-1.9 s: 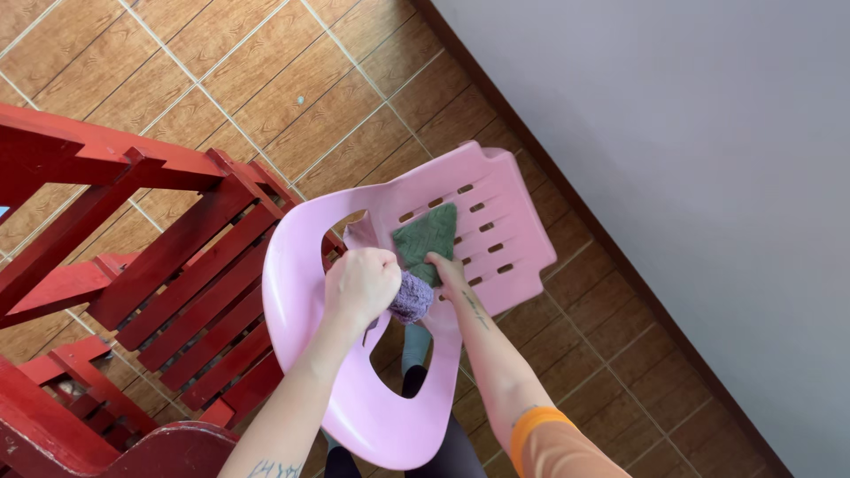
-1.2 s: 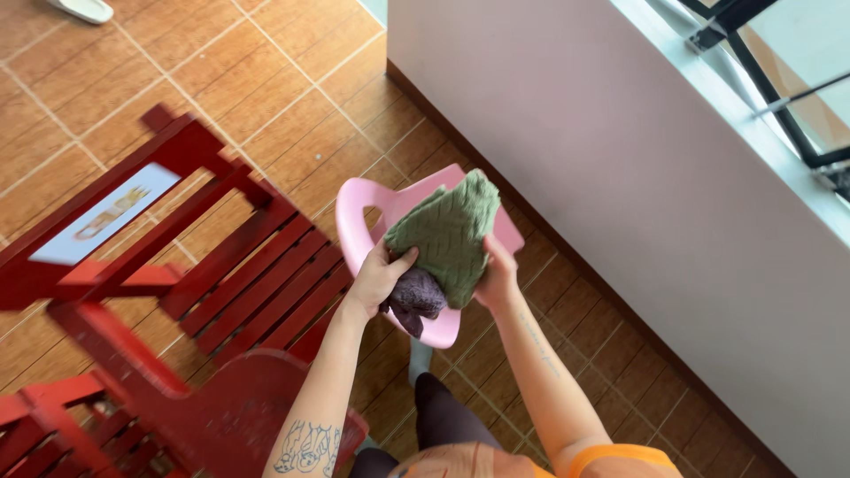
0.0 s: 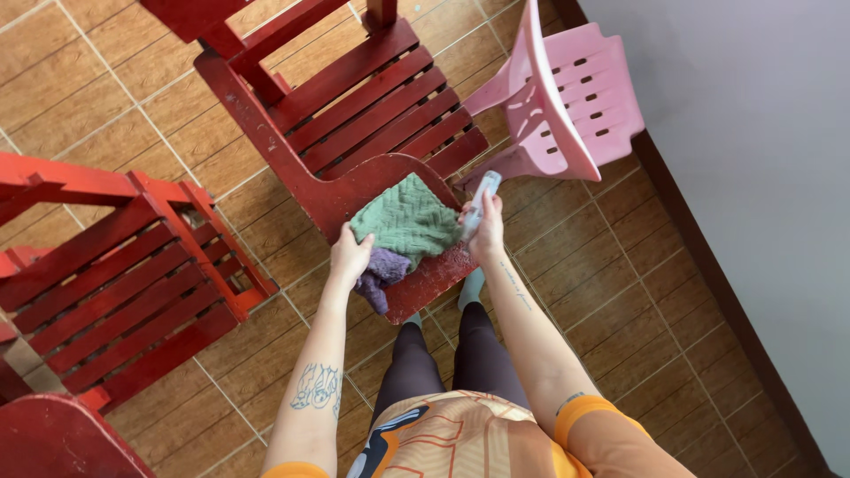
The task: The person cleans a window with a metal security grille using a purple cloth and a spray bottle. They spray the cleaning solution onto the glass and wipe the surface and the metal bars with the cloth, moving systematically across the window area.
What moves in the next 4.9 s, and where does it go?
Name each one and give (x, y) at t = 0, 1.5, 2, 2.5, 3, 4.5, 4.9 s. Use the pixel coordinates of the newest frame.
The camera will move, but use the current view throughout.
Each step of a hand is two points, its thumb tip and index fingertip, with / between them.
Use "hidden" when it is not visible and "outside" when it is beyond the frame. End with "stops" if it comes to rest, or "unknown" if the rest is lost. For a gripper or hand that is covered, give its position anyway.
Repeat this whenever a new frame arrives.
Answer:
purple cloth: (380, 275) (831, 223) outside outside outside outside outside
small spray bottle: (478, 210) outside outside outside outside outside hidden
clear plastic bottle cap: (490, 182) outside outside outside outside stops
left hand: (372, 234)/(354, 223) outside outside outside outside outside outside
right hand: (488, 186)/(481, 187) outside outside outside outside outside unknown

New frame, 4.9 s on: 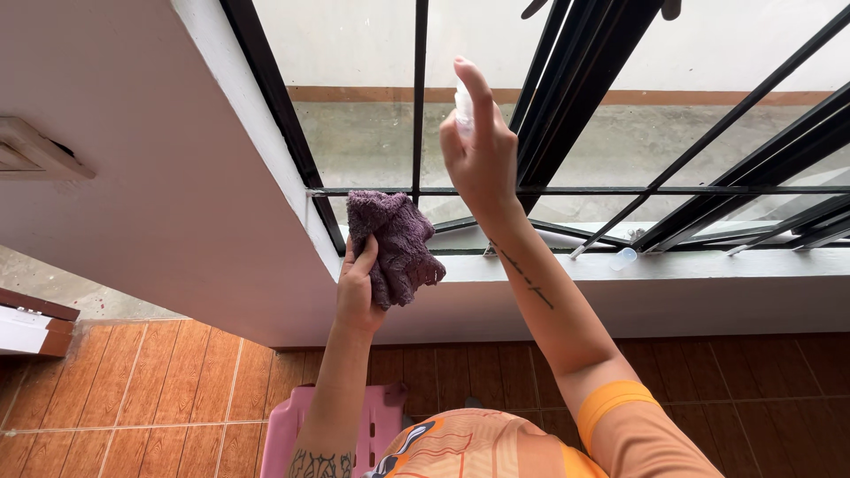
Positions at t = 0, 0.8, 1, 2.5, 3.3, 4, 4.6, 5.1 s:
purple cloth: (393, 246) (388, 274) (393, 288) (547, 281) (590, 259) (439, 58) (420, 10) (413, 37)
small spray bottle: (466, 117) (501, 204) (487, 240) (646, 255) stops
left hand: (369, 237)/(375, 216) (365, 260)/(372, 243) (372, 272)/(378, 255) (539, 265)/(540, 251) (559, 254)/(574, 234) (310, 79)/(324, 51) (339, 41)/(349, 15) (378, 57)/(384, 23)
right hand: (458, 114)/(464, 66) (492, 204)/(506, 173) (475, 240)/(483, 216) (646, 252)/(671, 241) (594, 264)/(603, 231) (397, 83)/(395, 40) (367, 61)/(365, 5) (420, 68)/(417, 29)

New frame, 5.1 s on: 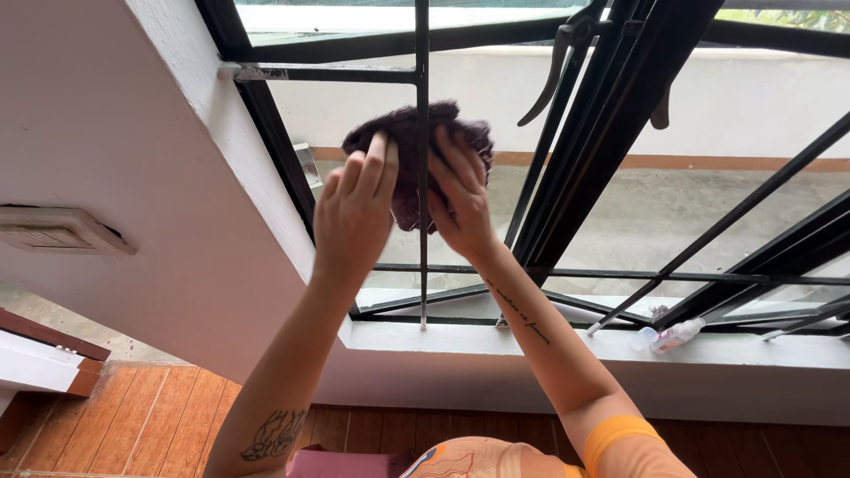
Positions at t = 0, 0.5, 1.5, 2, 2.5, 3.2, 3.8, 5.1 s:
purple cloth: (418, 157) (407, 159) (399, 113) (428, 96) (346, 126) (326, 85) (350, 113) (350, 153)
black-framed glass casement window: (414, 146) (414, 146) (391, 138) (396, 139) (389, 131) (391, 120) stops
left hand: (382, 176)/(388, 146) (459, 187)/(417, 128) (331, 154)/(308, 115) (327, 164)/(272, 115) (335, 165)/(270, 107) (340, 169)/(265, 112) (345, 163)/(268, 106) (359, 163)/(285, 102)
right hand: (426, 183)/(423, 150) (496, 156)/(560, 126) (388, 117)/(404, 67) (408, 83)/(401, 60) (326, 163)/(300, 141) (302, 109)/(272, 84) (307, 145)/(280, 119) (335, 184)/(324, 146)

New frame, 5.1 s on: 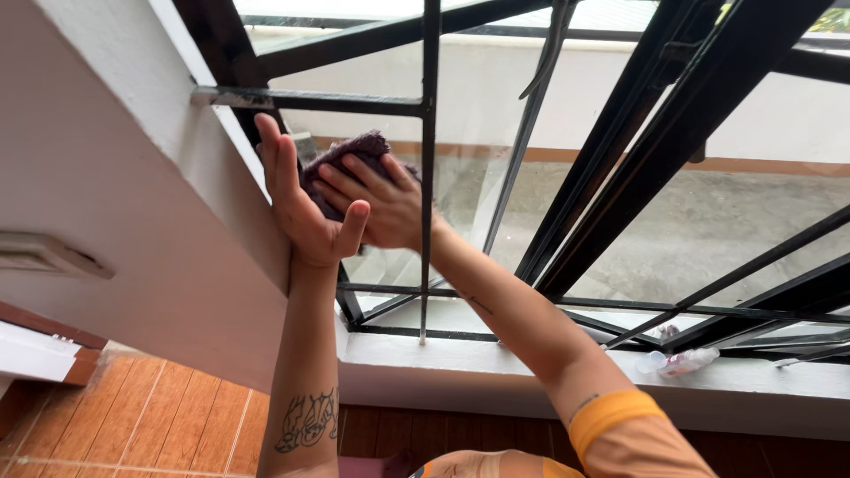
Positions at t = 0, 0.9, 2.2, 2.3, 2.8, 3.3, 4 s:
purple cloth: (356, 175) (506, 91) (482, 112) (451, 131) (401, 262) (311, 118) (355, 103)
left hand: (365, 202)/(283, 135) (375, 208)/(294, 148) (363, 187)/(279, 123) (355, 189)/(267, 118) (350, 248)/(287, 165) (333, 265)/(255, 186) (345, 247)/(274, 169)
right hand: (339, 208)/(328, 169) (486, 96)/(545, 72) (466, 119)/(513, 95) (416, 144)/(453, 102) (387, 278)/(356, 286) (307, 178)/(271, 129) (314, 158)/(308, 88)

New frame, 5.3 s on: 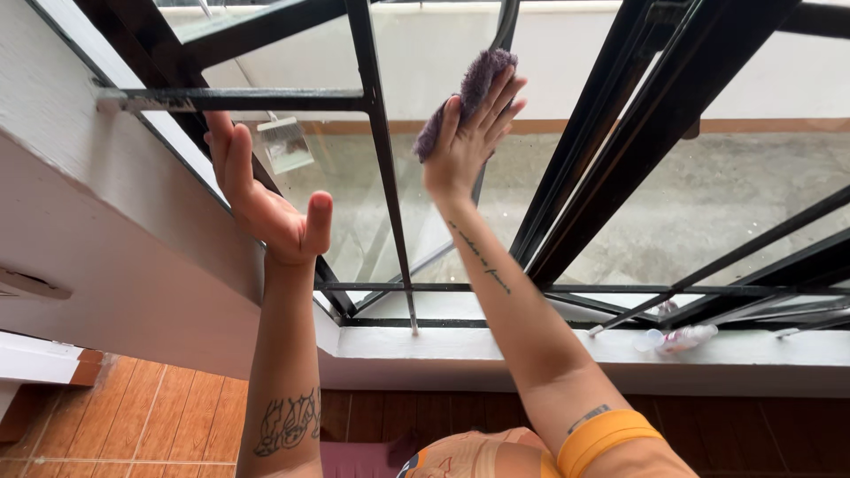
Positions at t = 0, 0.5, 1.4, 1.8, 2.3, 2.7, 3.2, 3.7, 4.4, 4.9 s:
purple cloth: (467, 101) (436, 210) (452, 173) (371, 241) (380, 218) (400, 250) (445, 198) (453, 154) (458, 116) (456, 178)
black-framed glass casement window: (365, 133) (365, 133) (360, 138) (356, 119) (348, 126) stops
left hand: (322, 192)/(237, 126) (319, 177)/(233, 104) (338, 301)/(314, 276) (341, 294)/(309, 262) (347, 295)/(307, 260) (346, 297)/(307, 262) (343, 288)/(309, 259) (347, 289)/(306, 263) stops
right hand: (457, 101)/(509, 75) (457, 184)/(438, 185) (416, 193)/(449, 163) (353, 260)/(344, 242) (348, 237)/(353, 211) (387, 273)/(378, 258) (412, 218)/(437, 196) (436, 166)/(468, 144) (427, 134)/(456, 96) (433, 180)/(468, 166)

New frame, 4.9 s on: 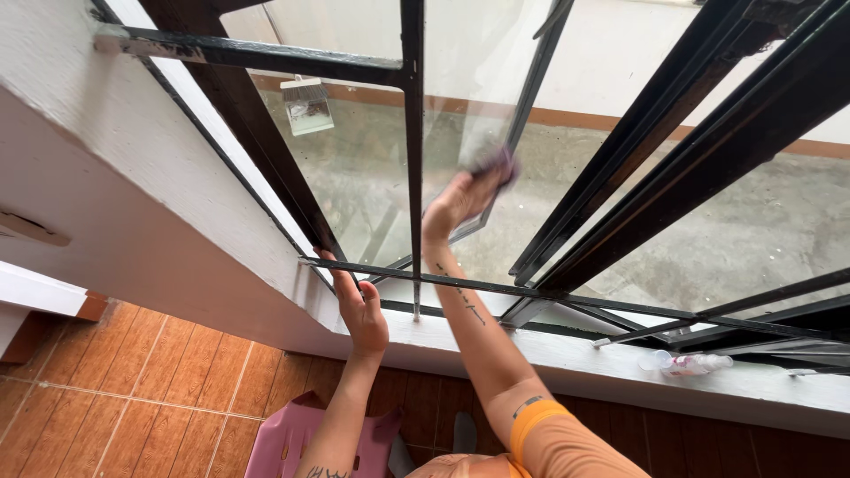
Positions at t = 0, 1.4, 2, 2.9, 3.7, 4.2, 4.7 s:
purple cloth: (489, 175) (347, 123) (340, 55) (506, 74) (534, 109) (566, 90) (536, 132)
black-framed glass casement window: (392, 106) (392, 106) (392, 106) (392, 106) (416, 119) (409, 131) (418, 208)
left hand: (364, 282)/(327, 252) (309, 259)/(251, 164) (308, 245)/(283, 170) (334, 227)/(335, 145) (325, 232)/(333, 158) (322, 251)/(334, 181) (332, 340)/(347, 261)
right hand: (465, 175)/(502, 165) (311, 172)/(291, 132) (275, 113)/(243, 65) (466, 81)/(507, 19) (565, 101)/(554, 88) (587, 93)/(583, 79) (581, 74)/(560, 109)

